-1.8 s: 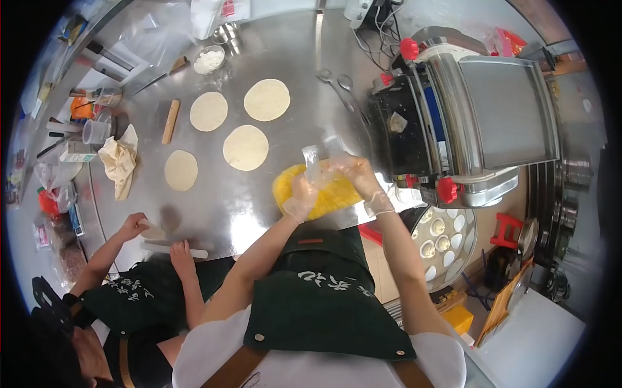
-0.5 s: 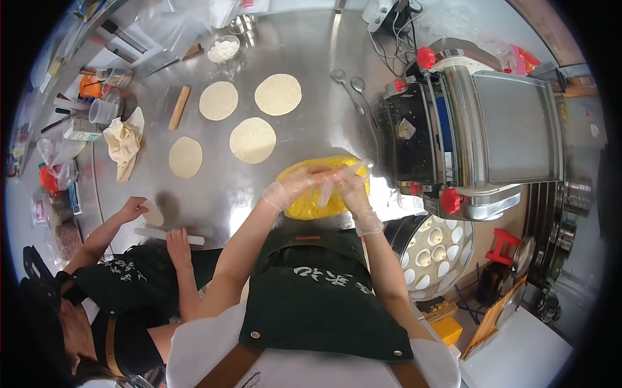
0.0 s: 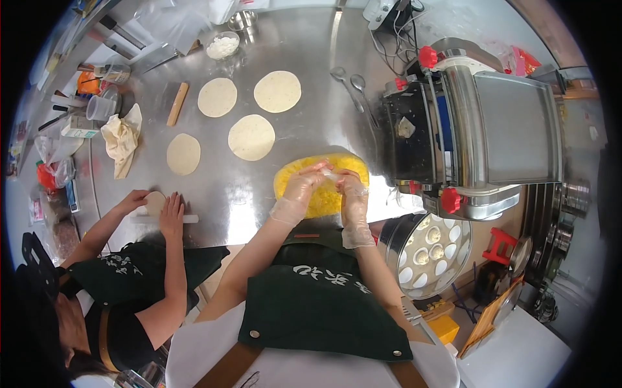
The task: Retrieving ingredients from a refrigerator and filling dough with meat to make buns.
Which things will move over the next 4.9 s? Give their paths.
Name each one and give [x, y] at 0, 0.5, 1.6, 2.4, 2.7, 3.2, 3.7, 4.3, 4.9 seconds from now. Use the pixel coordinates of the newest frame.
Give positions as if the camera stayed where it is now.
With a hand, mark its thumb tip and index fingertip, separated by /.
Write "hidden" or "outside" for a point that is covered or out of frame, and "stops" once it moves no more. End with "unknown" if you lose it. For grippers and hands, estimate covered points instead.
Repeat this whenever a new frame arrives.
plastic bag of yellow dough: [322, 185] [323, 185] [318, 186] [322, 184] [323, 184] [324, 185] [327, 185] [309, 223] [275, 278]
left hand: [325, 175]/[328, 163] [278, 163]/[278, 146] [329, 181]/[326, 177] [326, 189]/[332, 174] [324, 181]/[315, 167] [318, 176]/[324, 167] [319, 180]/[318, 175] [301, 212]/[296, 212] [264, 284]/[259, 283]
right hand: [344, 182]/[339, 182] [371, 179]/[366, 184] [344, 175]/[344, 162] [331, 187]/[330, 183] [332, 194]/[330, 188] [349, 198]/[346, 198] [350, 282]/[352, 278] [320, 329]/[317, 327] [332, 258]/[351, 237]

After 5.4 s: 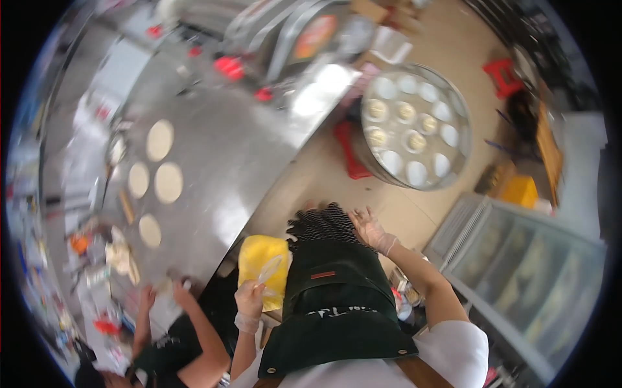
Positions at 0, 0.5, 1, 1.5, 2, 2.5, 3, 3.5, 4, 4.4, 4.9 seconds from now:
plastic bag of yellow dough: [263, 272] [348, 224] [509, 173] [518, 111] [547, 124] [556, 186] [542, 231] [527, 259] [521, 261] [520, 275] [525, 279]
glass refrigerator door: [520, 281] [520, 281] [520, 281] [563, 300] [536, 319] [442, 348] stops
left hand: [263, 286]/[259, 286] [341, 231]/[327, 235] [513, 163]/[504, 168] [519, 106]/[514, 104] [547, 121]/[546, 116] [559, 185]/[557, 182] [544, 234]/[542, 230] [530, 266]/[529, 265] [525, 265]/[520, 268] [531, 264]/[525, 267] [533, 265]/[530, 268]
right hand: [354, 230]/[348, 214] [400, 312]/[402, 313] [564, 225]/[569, 223] [575, 229]/[575, 231] [574, 207]/[575, 210] [591, 220]/[580, 245] [552, 246]/[551, 258] [523, 256]/[520, 262] [518, 266]/[515, 271] [518, 277]/[517, 281] [525, 281]/[524, 282]

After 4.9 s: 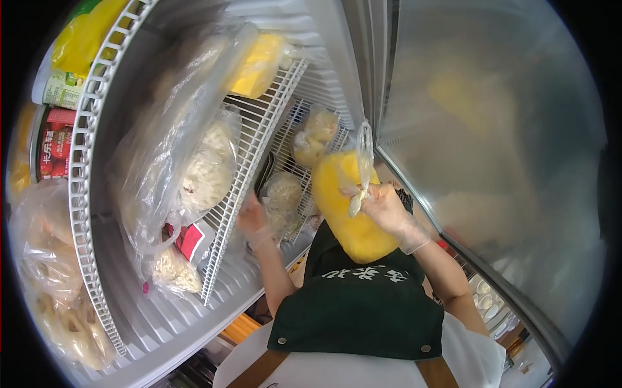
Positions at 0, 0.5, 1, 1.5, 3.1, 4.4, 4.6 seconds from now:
plastic bag of yellow dough: [354, 207] [275, 186] hidden hidden hidden hidden hidden
left hand: [238, 199]/[237, 188] [214, 209]/[215, 195] [224, 216]/[223, 203] [245, 195]/[258, 183] [256, 272]/[260, 275] [455, 161]/[451, 142] [463, 146]/[458, 135]
right hand: [355, 203]/[344, 196] [271, 163]/[262, 155] [246, 174]/[240, 166] [441, 285]/[442, 276] [426, 324]/[428, 316] [506, 245]/[505, 242] [519, 236]/[517, 235]

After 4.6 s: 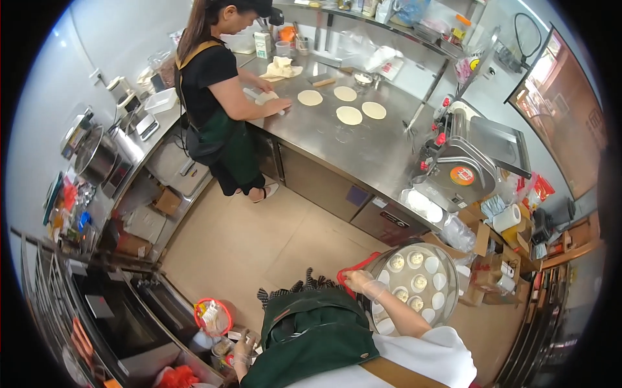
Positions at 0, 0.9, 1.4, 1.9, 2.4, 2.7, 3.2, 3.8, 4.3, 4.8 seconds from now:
stainless steel cabinet door: [321, 184] [321, 184] [321, 184] [321, 184] [321, 184] [314, 179] [327, 204] [343, 238] [354, 231] [354, 224]
metal bowl of minced meat: hidden hidden hidden hidden hidden hidden hidden hidden [335, 188] [321, 187]
clear plastic cover: hidden hidden hidden hidden hidden hidden hidden hidden [334, 187] [318, 194]
left hand: [256, 338]/[246, 331] [267, 220]/[266, 212] [229, 242]/[229, 242] [298, 231]/[300, 229] [271, 169]/[268, 163] [280, 157]/[277, 148] [278, 152]/[282, 145] [269, 236]/[271, 234] [321, 179]/[320, 183] [317, 178]/[315, 180]
right hand: [347, 281]/[347, 276] [355, 272]/[352, 272] [313, 344]/[315, 343] [298, 361]/[299, 360] [305, 355]/[306, 354] [290, 340]/[292, 340] [278, 253]/[284, 250] [327, 262]/[345, 263] [344, 258]/[357, 273] [342, 258]/[355, 275]

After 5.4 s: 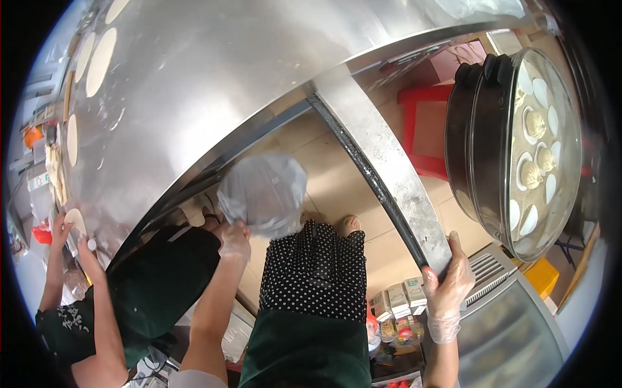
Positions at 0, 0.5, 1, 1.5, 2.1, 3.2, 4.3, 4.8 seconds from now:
stainless steel cabinet door: [384, 170] [310, 235] [220, 190] hidden hidden hidden hidden hidden
metal bowl of minced meat: [262, 195] [243, 345] [221, 350] [58, 150] hidden hidden hidden hidden
clear plastic cover: [262, 193] [242, 343] [217, 348] [55, 144] hidden hidden hidden outside
left hand: [241, 221]/[240, 224] [221, 371]/[220, 361] [205, 379]/[201, 370] [73, 280]/[73, 240] [52, 86]/[35, 112] unknown
right hand: [421, 268]/[457, 237] [305, 279]/[338, 265] [243, 317]/[252, 307] unknown

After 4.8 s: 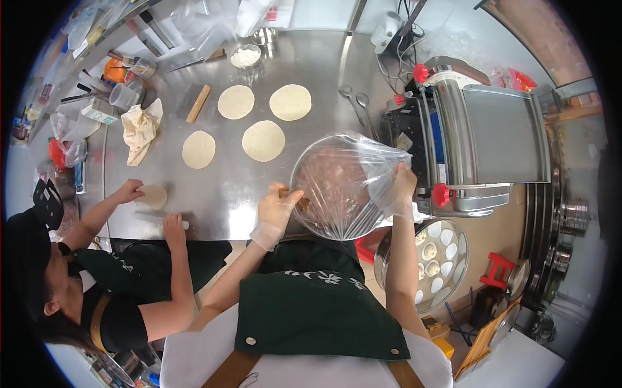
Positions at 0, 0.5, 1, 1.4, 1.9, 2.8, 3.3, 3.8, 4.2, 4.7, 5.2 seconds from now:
metal bowl of minced meat: [340, 187] [340, 187] [340, 187] [347, 188] [344, 187] [355, 189] [355, 189] [355, 189] [354, 187] [347, 188] [345, 192]
clear plastic cover: [355, 179] [357, 180] [356, 182] [359, 182] [355, 181] [356, 180] [355, 173] [365, 146] [362, 149] [339, 152] [339, 163]
left hand: [302, 195]/[282, 189] [297, 208]/[308, 208] [303, 203]/[302, 204] [316, 219]/[331, 196] [342, 225]/[346, 215] [348, 230]/[348, 225] [314, 180]/[319, 146] [337, 145]/[345, 131] [326, 147]/[330, 132] [308, 177]/[306, 162] [251, 172]/[252, 163]
right hand: [401, 162]/[394, 168] [397, 164]/[412, 158] [323, 240]/[331, 219] [377, 198]/[380, 196] [340, 236]/[359, 223] [337, 230]/[374, 211] [386, 219]/[400, 208] [399, 170]/[403, 159] [389, 180]/[405, 158] [386, 153]/[387, 140] [370, 131]/[372, 131]

